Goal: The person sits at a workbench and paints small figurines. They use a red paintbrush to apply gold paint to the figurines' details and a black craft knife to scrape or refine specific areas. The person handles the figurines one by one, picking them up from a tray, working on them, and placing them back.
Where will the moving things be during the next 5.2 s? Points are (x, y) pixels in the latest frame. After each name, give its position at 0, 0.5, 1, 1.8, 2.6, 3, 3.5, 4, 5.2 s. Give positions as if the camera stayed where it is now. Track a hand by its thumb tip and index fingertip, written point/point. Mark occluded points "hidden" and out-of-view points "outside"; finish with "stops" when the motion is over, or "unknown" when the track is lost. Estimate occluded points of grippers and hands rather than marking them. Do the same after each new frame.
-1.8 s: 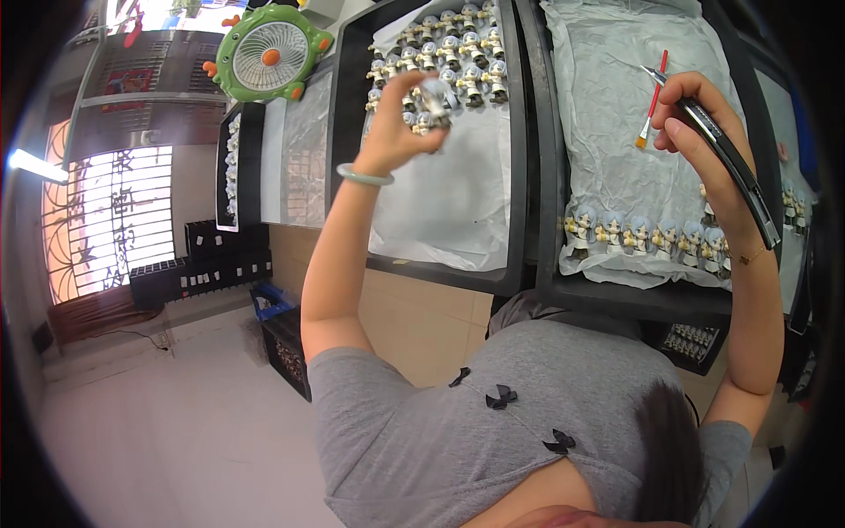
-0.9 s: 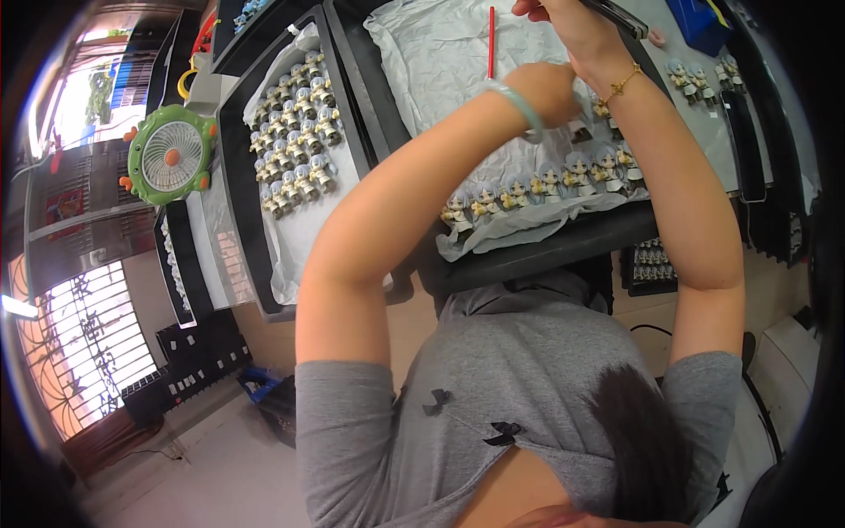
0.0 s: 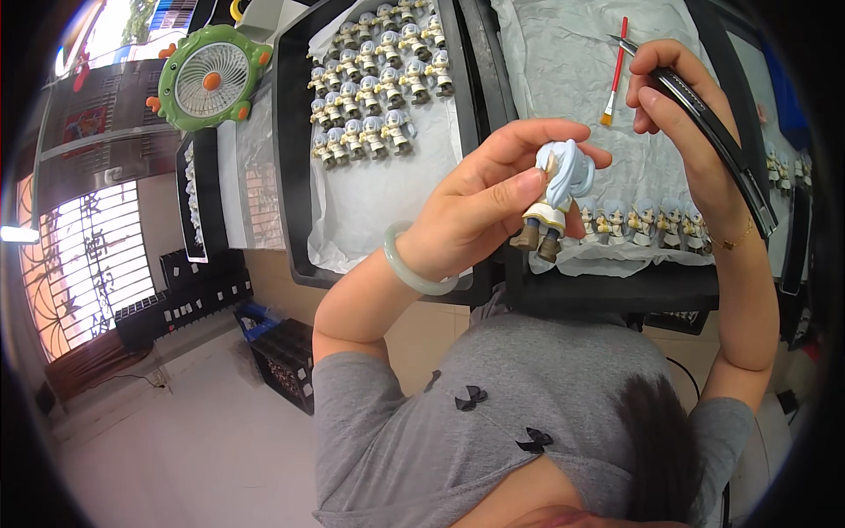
black craft knife: (713, 132) (706, 133) (669, 187) (654, 182) (659, 180) (680, 162) (749, 113) hidden (730, 120)
blue-haired figurine: (553, 198) (570, 202) (560, 202) (568, 206) (571, 210) (553, 183) (423, 127) hidden (419, 124)
blue-haired figurine: hidden hidden (705, 117) (705, 117) (705, 117) (705, 117) (705, 117) (705, 117) (546, 184)
left hand: (544, 179)/(578, 115) (568, 279)/(571, 124) (557, 231)/(577, 151) (578, 263)/(570, 154) (581, 267)/(579, 151) (560, 221)/(548, 120) (431, 145)/(420, 99) (547, 92)/(571, 55) (531, 251)/(546, 94)
right hand: (648, 92)/(630, 72) (640, 103)/(629, 83) (596, 173)/(600, 142) (590, 172)/(584, 157) (592, 169)/(587, 154) (613, 139)/(602, 122) (686, 57)/(666, 28) unknown

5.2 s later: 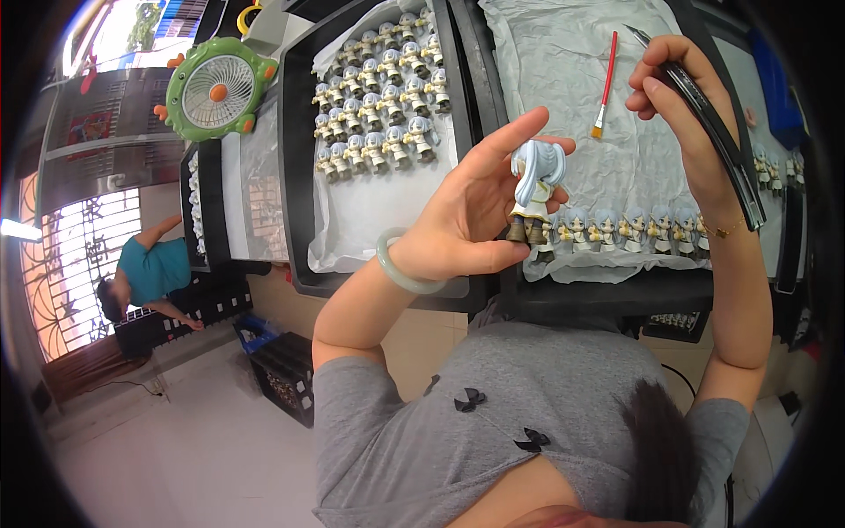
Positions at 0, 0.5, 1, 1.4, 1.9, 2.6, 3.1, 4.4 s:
black craft knife: (710, 124) (701, 127) (695, 129) (693, 129) (692, 131) (692, 129) (702, 112) (714, 135)
blue-haired figurine: (533, 193) (537, 207) (540, 217) (544, 222) (548, 230) (552, 229) (434, 134) (446, 134)
blue-haired figurine: (574, 230) (574, 230) (574, 230) (574, 230) (574, 230) (574, 230) (574, 230) (561, 211)
left hand: (522, 255)/(535, 110) (534, 260)/(541, 138) (534, 249)/(548, 163) (544, 260)/(546, 173) (555, 275)/(539, 198) (549, 279)/(559, 186) (439, 154)/(432, 102) (559, 206)/(589, 153)
right hand: (652, 79)/(640, 62) (643, 91)/(634, 74) (638, 95)/(629, 79) (636, 95)/(627, 80) (637, 97)/(628, 82) (636, 96)/(624, 78) (646, 76)/(635, 58) (651, 74)/(645, 55)

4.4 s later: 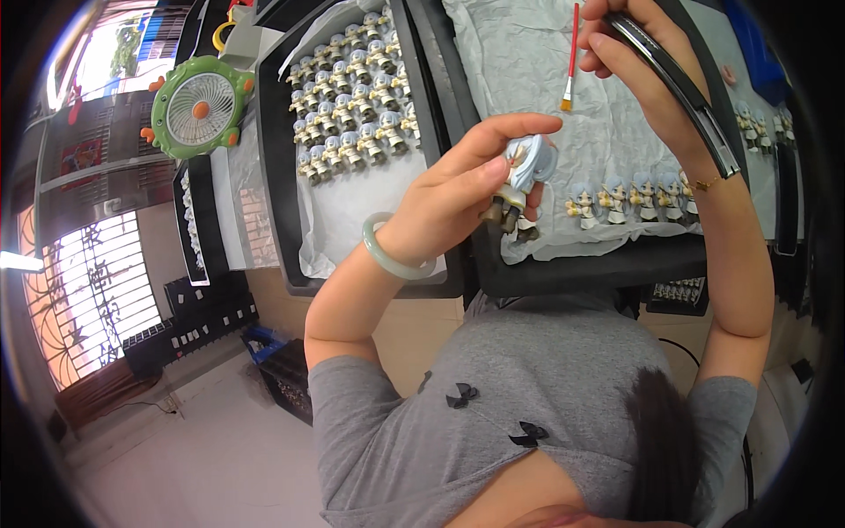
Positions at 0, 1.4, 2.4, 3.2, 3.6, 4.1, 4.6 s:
black craft knife: (676, 82) (664, 73) (664, 74) (662, 65) (669, 65) (669, 66) (661, 81)
blue-haired figurine: (519, 182) (528, 208) (537, 215) (324, 143) (322, 206) (314, 202) (312, 202)
left hand: (512, 177)/(547, 122) (523, 237)/(545, 152) (534, 256)/(542, 172) (327, 199)/(364, 88) (326, 227)/(315, 190) (319, 220)/(307, 176) (526, 210)/(530, 204)
right hand: (596, 30)/(588, 12) (591, 39)/(578, 27) (593, 45)/(578, 28) (599, 42)/(582, 26) (605, 43)/(587, 23) (599, 37)/(584, 23) (584, 40)/(580, 22)

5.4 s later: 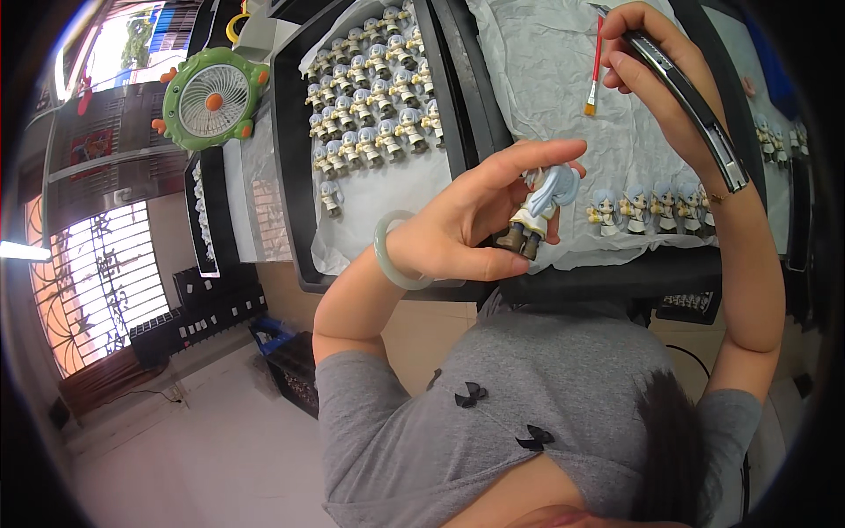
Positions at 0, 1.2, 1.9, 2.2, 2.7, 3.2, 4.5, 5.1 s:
black craft knife: (687, 96) hidden (681, 93) (680, 95) (681, 93) (680, 94) (703, 94) (705, 110)
blue-haired figurine: (539, 211) (548, 218) (551, 228) (551, 230) (553, 235) (550, 239) (349, 195) (349, 195)
blue-haired figurine: (603, 213) (603, 213) (603, 213) (603, 213) (603, 213) (603, 213) (603, 213) (548, 200)
left hand: (523, 270)/(569, 133) (539, 254)/(559, 170) (547, 272)/(537, 198) (549, 277)/(540, 202) (553, 290)/(548, 202) (551, 292)/(542, 206) (484, 195)/(493, 163) (552, 182)/(578, 139)

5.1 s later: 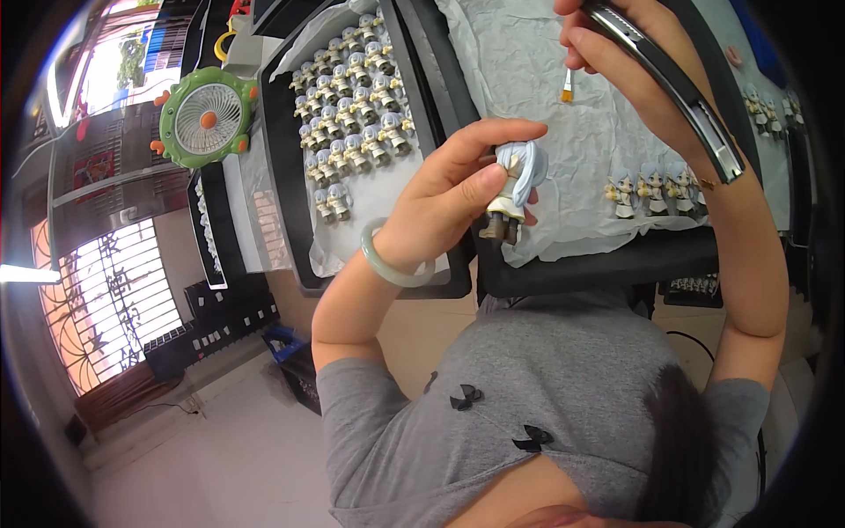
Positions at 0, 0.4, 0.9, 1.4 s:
black craft knife: (669, 77) (658, 68) stops
blue-haired figurine: (512, 191) (499, 185) (524, 200) (529, 211)
left hand: (513, 172)/(541, 126) (466, 225)/(523, 109) (516, 262)/(516, 130) (538, 250)/(523, 159)

